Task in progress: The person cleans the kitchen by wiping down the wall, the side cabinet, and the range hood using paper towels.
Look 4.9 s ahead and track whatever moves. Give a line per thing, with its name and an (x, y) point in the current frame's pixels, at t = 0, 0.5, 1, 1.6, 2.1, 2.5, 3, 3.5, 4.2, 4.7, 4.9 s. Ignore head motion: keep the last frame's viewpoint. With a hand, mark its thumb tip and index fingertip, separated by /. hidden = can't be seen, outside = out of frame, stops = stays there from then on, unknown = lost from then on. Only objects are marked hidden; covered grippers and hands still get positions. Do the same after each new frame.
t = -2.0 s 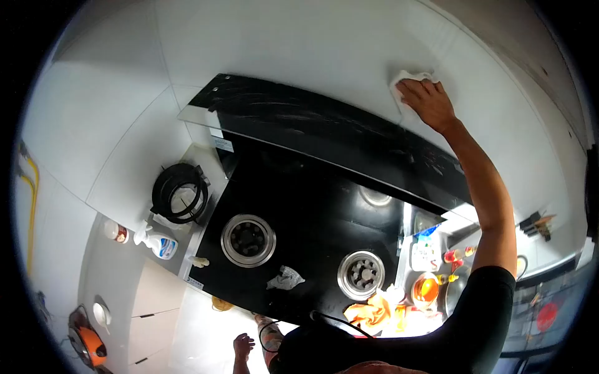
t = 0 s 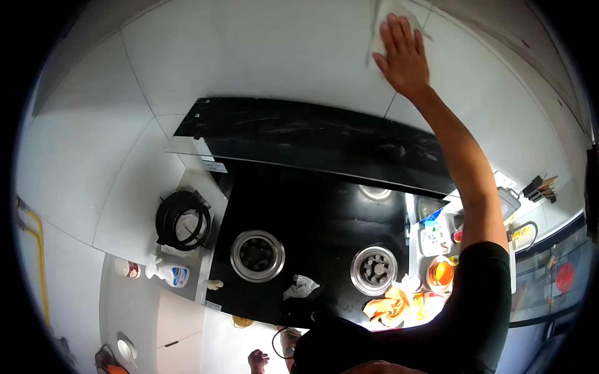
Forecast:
white paper towel: (393, 26) (352, 87) (506, 114) (469, 70) (416, 29) (465, 79) (330, 221) (281, 275) (191, 300) (28, 207) (51, 218)
left hand: (254, 346)/(256, 351) (252, 342)/(252, 340) (265, 341)/(267, 340) (252, 358)/(251, 355) (219, 347)/(218, 344) (243, 373)/(245, 373) (233, 370)/(231, 364) outside (145, 352)/(146, 347) (142, 350)/(143, 345) (135, 347)/(138, 343)
right hand: (372, 51)/(378, 23) (363, 109)/(347, 90) (484, 108)/(503, 101) (265, 21)/outside (382, 44)/(403, 23) (452, 76)/(459, 71) (370, 226)/(350, 211) (307, 273)/(290, 263) (210, 308)/(195, 293) unknown

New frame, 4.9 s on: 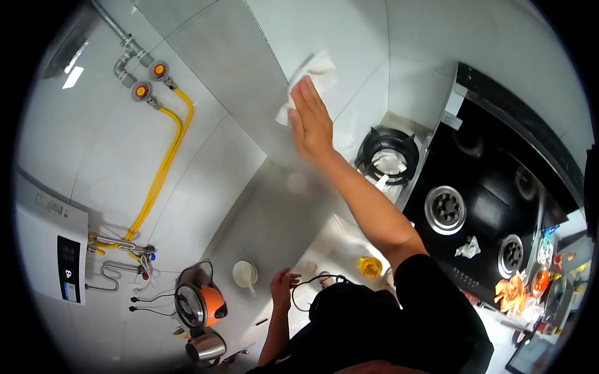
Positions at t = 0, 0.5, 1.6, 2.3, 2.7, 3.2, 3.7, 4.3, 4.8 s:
white paper towel: (309, 82) (312, 105) (308, 103) outside (302, 14) (360, 8) (389, 10) (347, 18) (383, 67)
left hand: (288, 273)/(291, 269) (286, 259)/(289, 254) (258, 78)/(250, 60) (263, 65)/(241, 52) (274, 64)/(248, 50) (279, 64)/(258, 51) (290, 65)/(262, 54) (263, 67)/(241, 50) (275, 64)/(251, 45)
right hand: (294, 112)/(295, 88) (305, 117)/(304, 97) (314, 94)/(308, 78) (337, 2)/outside (270, 47)/(302, 1) outside (381, 12)/(389, 9) (308, 43)/(333, 19) (374, 53)/(381, 57)

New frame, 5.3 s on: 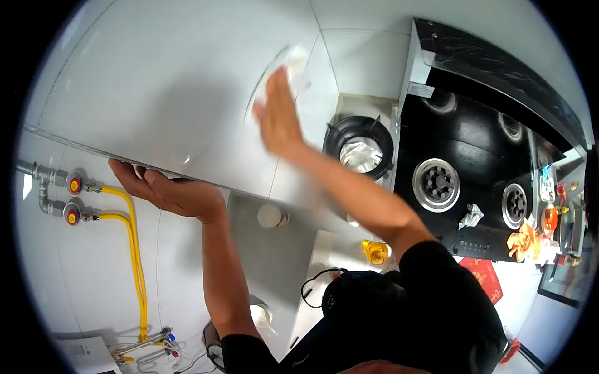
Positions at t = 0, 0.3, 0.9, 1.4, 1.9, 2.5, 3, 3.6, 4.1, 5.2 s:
white paper towel: (284, 75) (313, 71) (270, 110) (262, 114) (281, 94) (246, 169) (249, 112) (287, 155) (296, 131) (313, 184)
left hand: (152, 163)/(121, 150) (166, 151)/(134, 146) (152, 169)/(117, 155) (146, 170)/(121, 159) (153, 173)/(118, 158) (155, 171)/(117, 158) (150, 176)/(118, 160) (154, 169)/(123, 154) stops
right hand: (253, 107)/(275, 72) (294, 61)/(309, 57) (253, 147)/(256, 120) (251, 133)/(256, 119) (270, 113)/(273, 90) (247, 203)/(231, 182) (247, 158)/(238, 129) (264, 191)/(279, 155) (266, 150)/(290, 122) (309, 181)/(317, 181)

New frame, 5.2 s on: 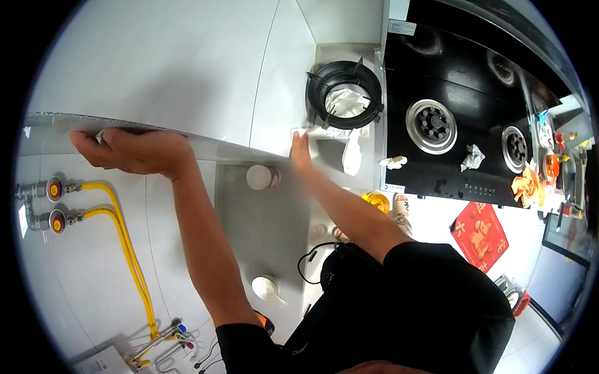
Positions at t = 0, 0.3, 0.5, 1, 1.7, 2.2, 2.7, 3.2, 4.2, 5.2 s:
white paper towel: (299, 137) (286, 117) (285, 52) (309, 29) (291, 87) (296, 77) (299, 62) (296, 72) (292, 104) (385, 208)
left hand: (113, 127)/(84, 127) (114, 120)/(83, 122) (119, 107)/(91, 116) (111, 156)/(104, 155) (114, 115)/(88, 124) (106, 117)/(91, 126) (102, 136)/(86, 132) (96, 134)/(87, 132) (114, 119)/(78, 120) (361, 213)/(364, 201)
right hand: (295, 132)/(304, 133) (265, 107)/(282, 100) (266, 42)/(282, 41) (301, 18)/(305, 27) (274, 78)/(290, 81) (289, 69)/(296, 64) (289, 58)/(294, 48) (290, 74)/(293, 58) (283, 104)/(286, 102) (402, 193)/(386, 191)

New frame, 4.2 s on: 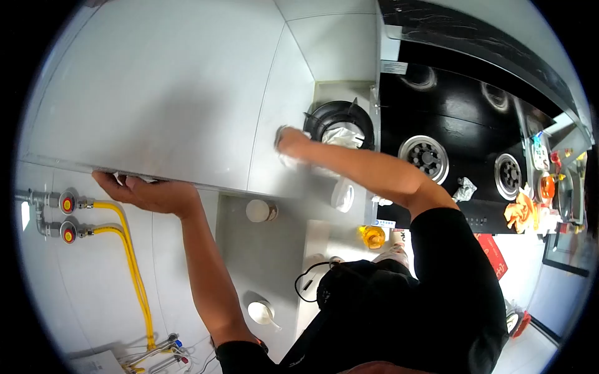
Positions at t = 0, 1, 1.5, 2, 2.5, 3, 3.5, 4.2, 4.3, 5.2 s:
white paper towel: (288, 147) (367, 247) (379, 236) (405, 236) (467, 144) hidden hidden hidden hidden outside
left hand: (134, 172)/(100, 164) (345, 251)/(349, 239) (364, 237)/(359, 233) (402, 257)/(394, 223) (226, 233)/(194, 225) (168, 128)/(128, 130) (177, 135)/(120, 162) (194, 132)/(122, 163) (193, 131)/(121, 161) (201, 157)/(134, 178)
right hand: (280, 147)/(283, 144) (381, 234)/(367, 232) (404, 236)/(393, 231) (403, 244)/(396, 229) (478, 149)/(470, 136) unknown

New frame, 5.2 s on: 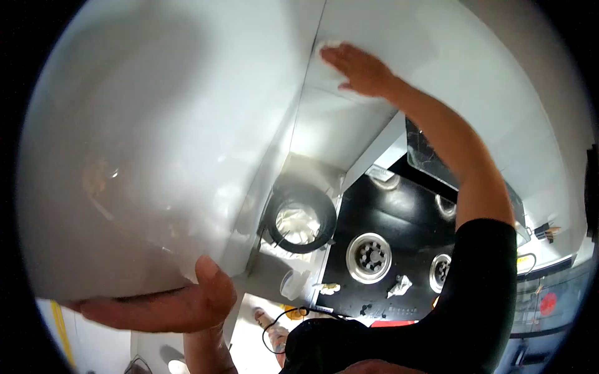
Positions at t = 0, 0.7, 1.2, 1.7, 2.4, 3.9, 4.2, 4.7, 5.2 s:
white paper towel: (329, 49) (419, 19) (447, 45) (378, 78) (306, 123) (377, 109) (391, 99) (363, 141) (342, 134)
left hand: (200, 258)/(93, 261) (208, 274)/(79, 290) (213, 258)/(80, 291) unknown
right hand: (340, 83)/(323, 53) (426, 40)/(417, 20) (449, 65)/(444, 44) (339, 12)/outside (319, 137)/(306, 121) (346, 116)/(379, 109) (360, 104)/(396, 101) (338, 142)/(365, 141) (320, 125)/(345, 132)

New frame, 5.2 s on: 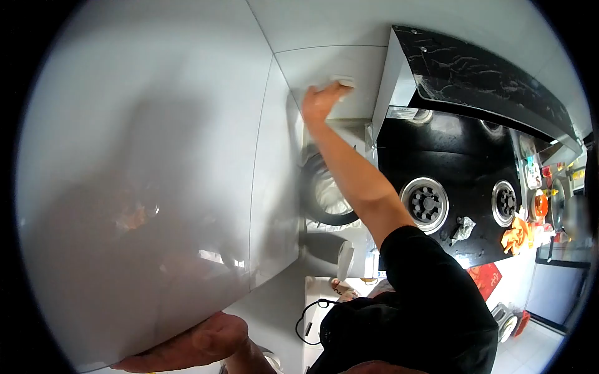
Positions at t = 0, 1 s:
white paper towel: (343, 84) (292, 80)
left hand: (163, 317)/(105, 349) (179, 303)/(120, 343)
right hand: (314, 85)/(345, 81) (294, 82)/(299, 82)

